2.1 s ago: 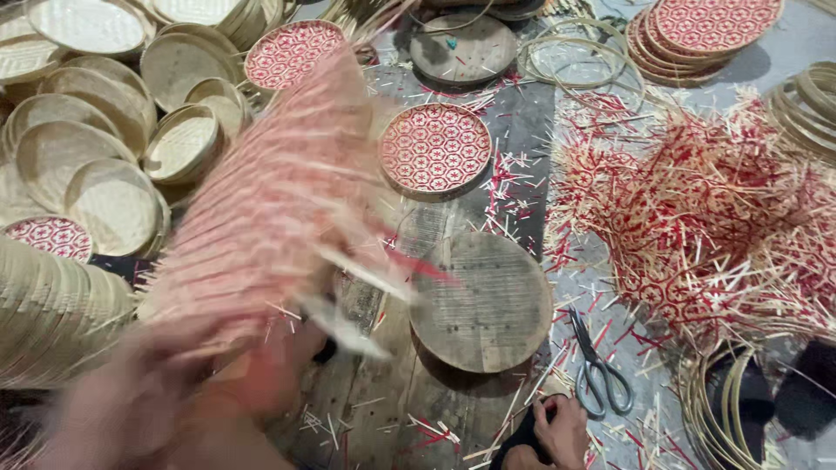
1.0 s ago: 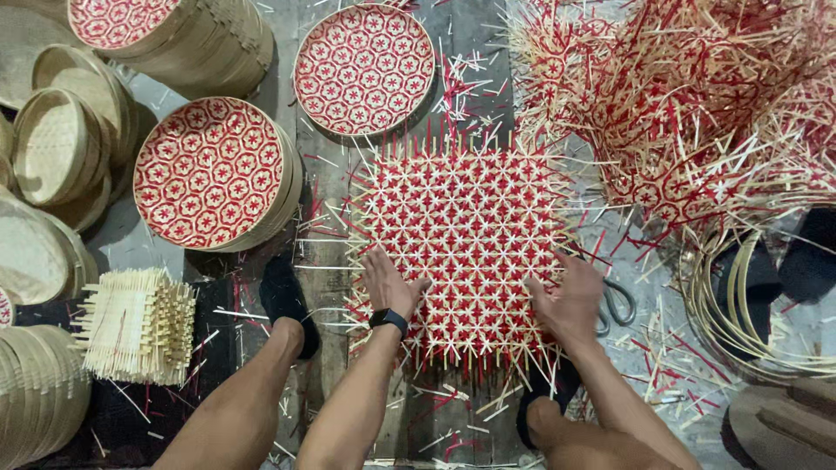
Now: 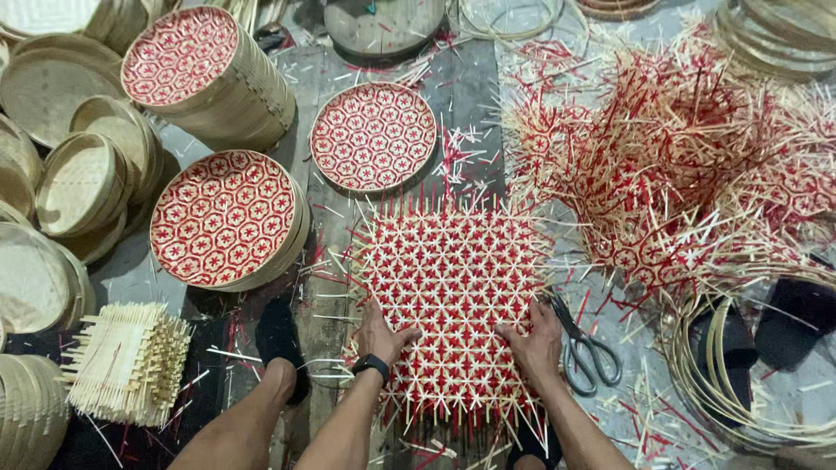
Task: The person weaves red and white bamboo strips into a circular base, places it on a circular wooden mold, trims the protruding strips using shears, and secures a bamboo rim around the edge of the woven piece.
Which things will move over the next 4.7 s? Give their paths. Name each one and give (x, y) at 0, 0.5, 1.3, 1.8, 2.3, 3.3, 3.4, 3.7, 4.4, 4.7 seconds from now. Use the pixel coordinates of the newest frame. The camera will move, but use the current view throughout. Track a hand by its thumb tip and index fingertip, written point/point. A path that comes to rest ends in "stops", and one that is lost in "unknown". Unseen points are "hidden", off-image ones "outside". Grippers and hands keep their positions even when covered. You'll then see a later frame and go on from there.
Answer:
red and white woven bamboo mat: (452, 307) (451, 313) (423, 307) (424, 300) (430, 295) (466, 283) stops
thin bamboo hoop: hidden hidden hidden (793, 357) outside (572, 414) (571, 445) outside (531, 413) (498, 336)
left hand: (419, 331)/(369, 297) (414, 338)/(366, 304) (442, 397)/(456, 326) (447, 392)/(461, 321) (451, 395)/(454, 318) (430, 288)/(438, 319) (421, 292)/(432, 345) (412, 282)/(416, 356) (396, 279)/(398, 319) (346, 247)/(348, 292)
right hand: (499, 327)/(531, 300) (493, 337)/(528, 310) (594, 331)/(612, 323) (715, 390)/(710, 387) outside (463, 308)/(518, 273) (455, 312)/(524, 305) (428, 347)/(490, 340) (481, 274)/(547, 285) (560, 223)/(575, 219)

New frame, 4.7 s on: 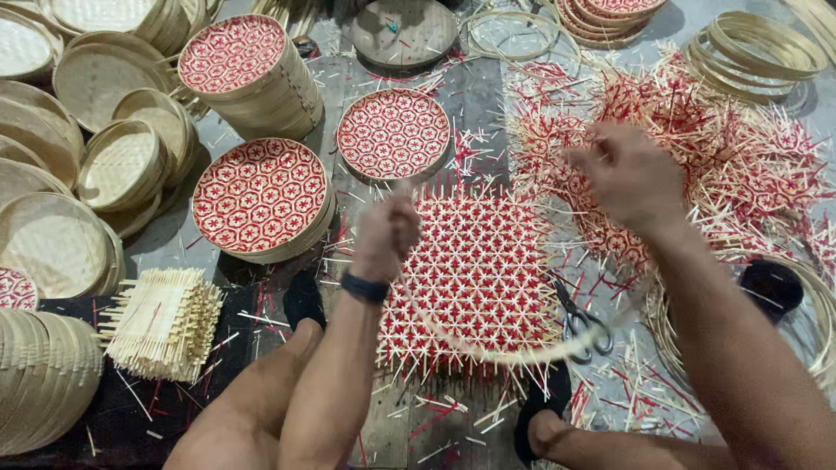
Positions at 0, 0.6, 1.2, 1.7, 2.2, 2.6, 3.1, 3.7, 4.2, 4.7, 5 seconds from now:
thin bamboo hoop: (520, 248) (486, 184) (491, 214) (482, 198) (470, 181) (464, 249) (459, 252) (464, 246) (464, 251) (461, 259) (463, 262)
left hand: (397, 183)/(397, 219) (352, 156)/(382, 180) (370, 166)/(369, 188) (360, 159)/(366, 181) (352, 181)/(370, 184) (387, 253)/(386, 255) (392, 262)/(388, 257) (398, 262)/(393, 254) (395, 262)/(390, 258) (393, 270)/(389, 267) (394, 273)/(390, 269)
right hand: (571, 149)/(576, 161) (622, 146)/(588, 167) (613, 154)/(577, 179) (607, 165)/(582, 190) (572, 191)/(571, 185) (536, 247)/(536, 231) (524, 255)/(531, 251) (530, 243)/(533, 237) (527, 251)/(534, 249) (526, 258)/(532, 256) (527, 261)/(535, 259)

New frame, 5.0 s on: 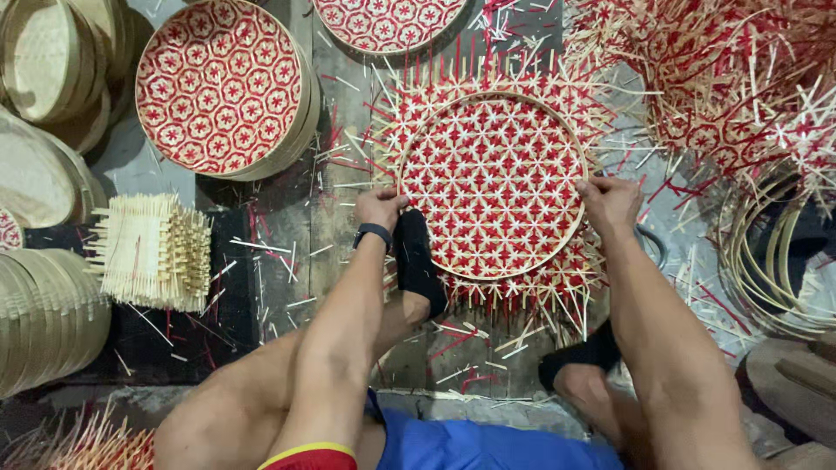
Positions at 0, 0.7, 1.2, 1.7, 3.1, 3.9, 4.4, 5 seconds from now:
red and white woven bamboo mat: (491, 185) (491, 185) (491, 185) (479, 224) (482, 204) (484, 204) (476, 196) (473, 203)
thin bamboo hoop: (491, 185) (488, 169) (475, 211) (480, 230) (486, 203) stops
left hand: (404, 199)/(399, 195) (400, 190)/(394, 184) (393, 219)/(385, 217) (475, 137)/(475, 128) (488, 104)/(470, 122) (483, 103)/(471, 120) (444, 93)/(440, 76) (405, 142)/(405, 155)
right hand: (580, 185)/(591, 180) (579, 169)/(582, 169) (560, 200)/(569, 197) (463, 296)/(453, 263) (510, 112)/(507, 118) (549, 128)/(546, 155) (442, 95)/(453, 98) (421, 121)/(458, 137)

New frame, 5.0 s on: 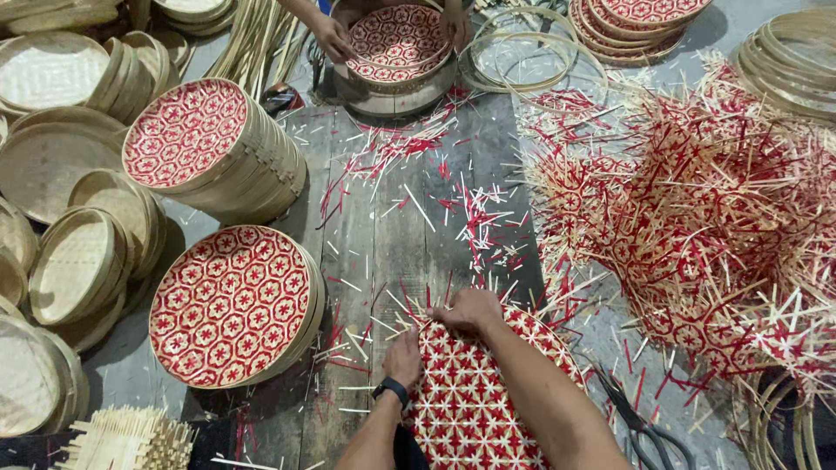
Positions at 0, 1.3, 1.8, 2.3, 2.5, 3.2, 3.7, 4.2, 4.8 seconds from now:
red and white woven bamboo mat: (481, 392) (487, 397) (476, 389) (486, 398) (494, 344) (488, 397) stops
thin bamboo hoop: (490, 394) (487, 399) (476, 391) (486, 400) (494, 344) hidden hidden hidden hidden
black metal shears: (639, 424) (639, 424) (639, 424) (639, 424) (639, 424) (619, 416) (630, 461) (572, 384) (584, 404)
left hand: (412, 328)/(411, 336) (399, 353)/(389, 352) (371, 402)/(365, 398) (387, 365)/(402, 362) (366, 360)/(377, 342) (436, 367)/(398, 355) (532, 379)/(476, 350) (530, 408)/(500, 354) (524, 439)/(514, 377)
right hand: (426, 315)/(462, 326) (575, 395)/(593, 374) outside (558, 386)/(577, 383) (628, 375)/(615, 362) (626, 434)/(640, 426) outside/(631, 458) (587, 410)/(596, 395) (581, 411)/(600, 404)

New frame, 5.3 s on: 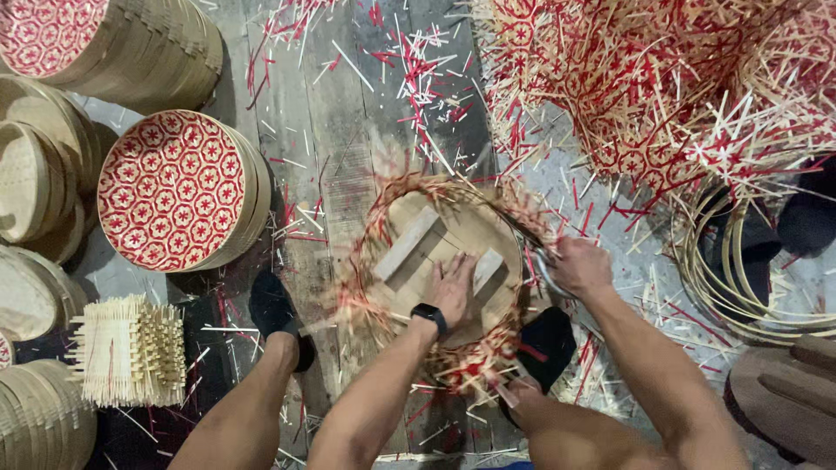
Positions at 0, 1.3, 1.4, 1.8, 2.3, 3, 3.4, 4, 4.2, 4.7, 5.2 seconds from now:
red and white woven bamboo mat: (441, 272) (444, 275) (441, 276) (440, 275) (443, 282) (435, 279) (438, 285) stops
round wooden mold: (444, 269) (446, 277) (444, 277) (442, 278) (447, 283) (439, 283) (442, 289) stops
black metal shears: (538, 251) (542, 279) (540, 283) (530, 260) (538, 272) (527, 247) (535, 265) (535, 263) (516, 250) (514, 252) (511, 243)
left hand: (468, 304)/(475, 256) (455, 321)/(481, 296) (453, 322)/(480, 296) (451, 319)/(480, 296) (449, 334)/(470, 318) (492, 271)/(424, 255) (498, 285)/(431, 258) (503, 307)/(439, 262) (502, 312)/(438, 263) (495, 331)/(445, 266) (471, 339)/(453, 275)
right hand: (541, 258)/(565, 251) (542, 276)/(566, 263) (540, 278)/(565, 271) (539, 257)/(554, 242) (547, 247)/(552, 244) (542, 261)/(558, 254) (543, 280)/(571, 261) (541, 271)/(565, 263) (534, 257)/(546, 242) stops

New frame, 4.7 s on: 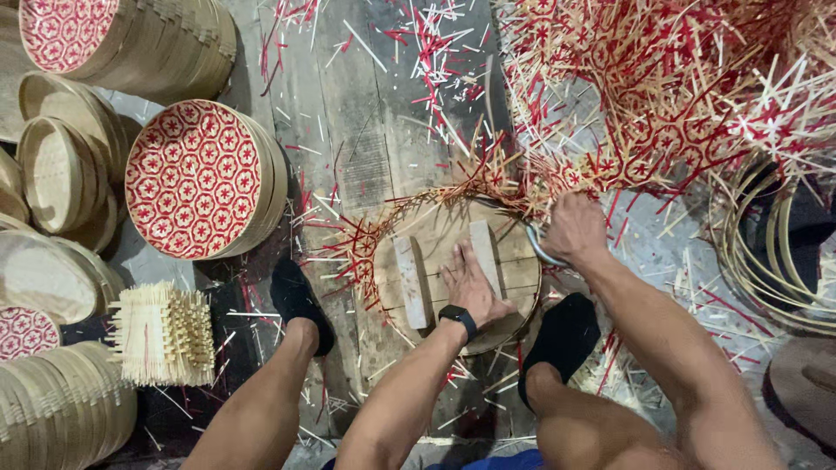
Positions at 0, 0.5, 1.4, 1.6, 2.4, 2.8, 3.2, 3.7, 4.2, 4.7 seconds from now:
black metal shears: (536, 228) (533, 219) (543, 223) (533, 221) (543, 229) (562, 235) (534, 234) (522, 222) (521, 217) (546, 207)
red and white weave scrap: hidden hidden hidden hidden hidden (518, 197) (515, 200) (513, 237) (522, 252) (539, 239)
left hand: (514, 310)/(462, 244) (490, 318)/(470, 252) (473, 319)/(484, 269) (457, 308)/(481, 276) (448, 330)/(481, 299) (451, 330)/(468, 295) (497, 238)/(426, 241) (503, 258)/(431, 236) (507, 276)/(443, 237) (504, 288)/(451, 235)
right hand: (546, 229)/(569, 218) (552, 230)/(568, 214) (552, 238)/(583, 229) (552, 237)/(570, 229) (547, 235)/(574, 222) (564, 245)/(585, 232) (545, 239)/(564, 225) (539, 233)/(554, 231) (554, 231)/(562, 227) (564, 213)/(584, 209)

